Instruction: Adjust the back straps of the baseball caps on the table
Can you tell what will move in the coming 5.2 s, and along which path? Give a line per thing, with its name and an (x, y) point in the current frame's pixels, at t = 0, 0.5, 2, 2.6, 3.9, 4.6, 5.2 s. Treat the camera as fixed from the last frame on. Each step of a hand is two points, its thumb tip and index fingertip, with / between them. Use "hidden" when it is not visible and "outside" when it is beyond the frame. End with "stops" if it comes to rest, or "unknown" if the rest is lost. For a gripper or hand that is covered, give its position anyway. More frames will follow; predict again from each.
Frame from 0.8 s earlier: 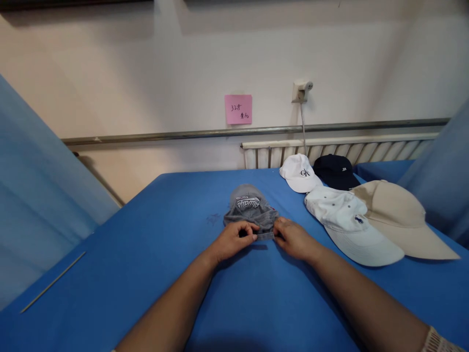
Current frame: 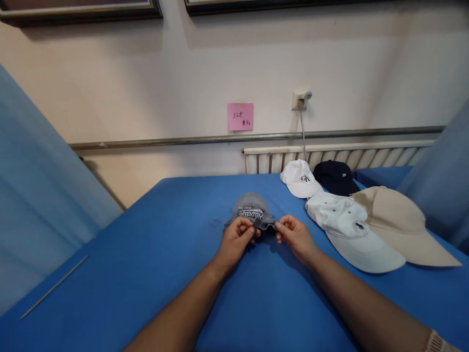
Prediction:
left hand: (258, 226)/(252, 228) (265, 235)/(263, 235) (256, 224)/(252, 229) (233, 211)/(232, 216) (251, 221)/(248, 226) (265, 240)/(258, 236) (265, 237)/(256, 235)
right hand: (276, 223)/(280, 226) (268, 236)/(268, 236) (272, 235)/(270, 228) (284, 218)/(284, 220) (269, 253)/(266, 255) (270, 239)/(268, 239) (269, 244)/(263, 233)

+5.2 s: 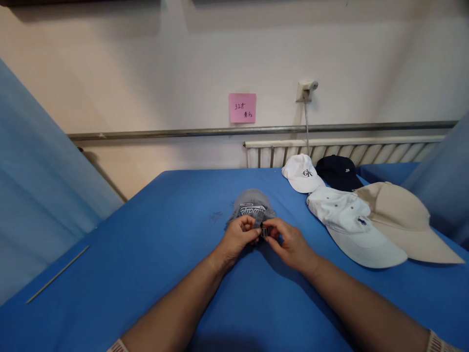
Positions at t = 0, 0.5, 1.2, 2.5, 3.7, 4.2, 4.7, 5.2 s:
left hand: (265, 231)/(255, 228) (264, 231)/(254, 228) (262, 231)/(252, 228) (257, 220)/(254, 227) (260, 229)/(258, 236) (261, 230)/(259, 236) stops

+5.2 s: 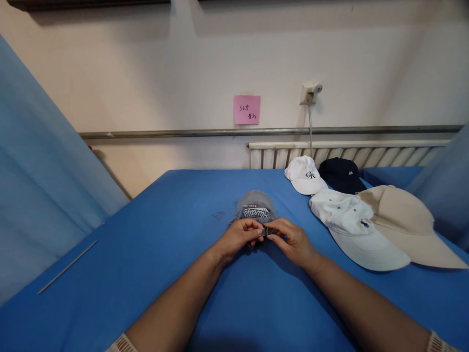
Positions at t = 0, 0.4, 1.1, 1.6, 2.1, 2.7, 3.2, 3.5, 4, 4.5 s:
right hand: (271, 236)/(264, 226) (269, 238)/(262, 230) (271, 235)/(265, 225) (269, 239)/(262, 230) (270, 236)/(263, 228) (270, 235)/(269, 230) (272, 236)/(266, 234) (274, 233)/(273, 219) (275, 232)/(273, 232) (273, 233)/(270, 217)

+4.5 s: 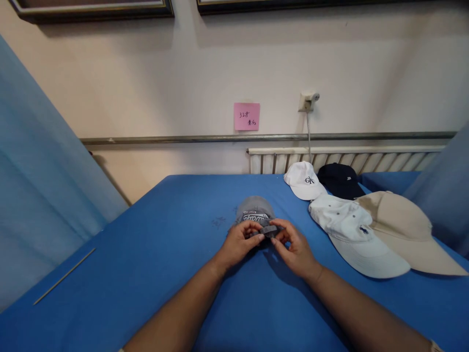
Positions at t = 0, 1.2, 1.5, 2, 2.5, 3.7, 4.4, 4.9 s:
left hand: (265, 237)/(262, 232) (264, 242)/(269, 234) (262, 243)/(270, 234) (263, 244)/(271, 235) (270, 242)/(269, 233) (268, 240)/(262, 238) stops
right hand: (274, 240)/(271, 223) (276, 239)/(272, 236) (277, 238)/(273, 237) (278, 236)/(276, 232) (270, 243)/(269, 231) (271, 248)/(271, 239) stops

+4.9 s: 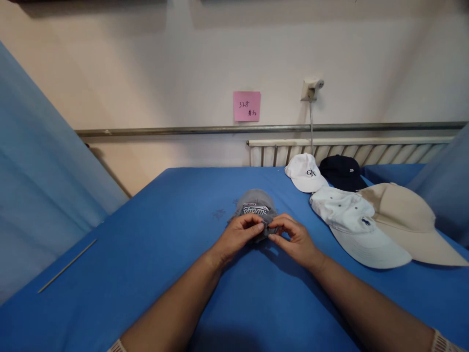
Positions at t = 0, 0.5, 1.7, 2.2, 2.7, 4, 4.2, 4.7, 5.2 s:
left hand: (265, 226)/(264, 228) (269, 232)/(262, 234) (269, 237)/(263, 240) (268, 227)/(263, 231) (269, 232)/(262, 236) (269, 230)/(267, 228) (270, 232)/(267, 228) (269, 232)/(271, 226) (271, 235)/(270, 231)
right hand: (271, 237)/(269, 229) (272, 236)/(270, 228) (269, 241)/(265, 233) (270, 235)/(268, 227) (269, 239)/(266, 231) (273, 231)/(274, 231) stops

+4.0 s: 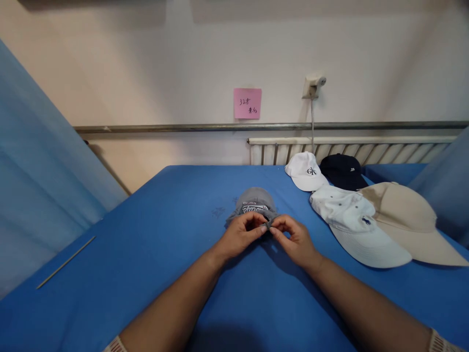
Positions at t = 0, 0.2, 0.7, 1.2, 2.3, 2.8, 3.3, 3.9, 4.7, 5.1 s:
left hand: (269, 229)/(266, 226) (269, 230)/(267, 226) (268, 231)/(270, 224) (271, 234)/(269, 230) (272, 238)/(270, 235) (269, 236)/(265, 235) (270, 236)/(267, 232) (265, 237)/(271, 230) (259, 235)/(265, 230) (262, 247)/(266, 241)

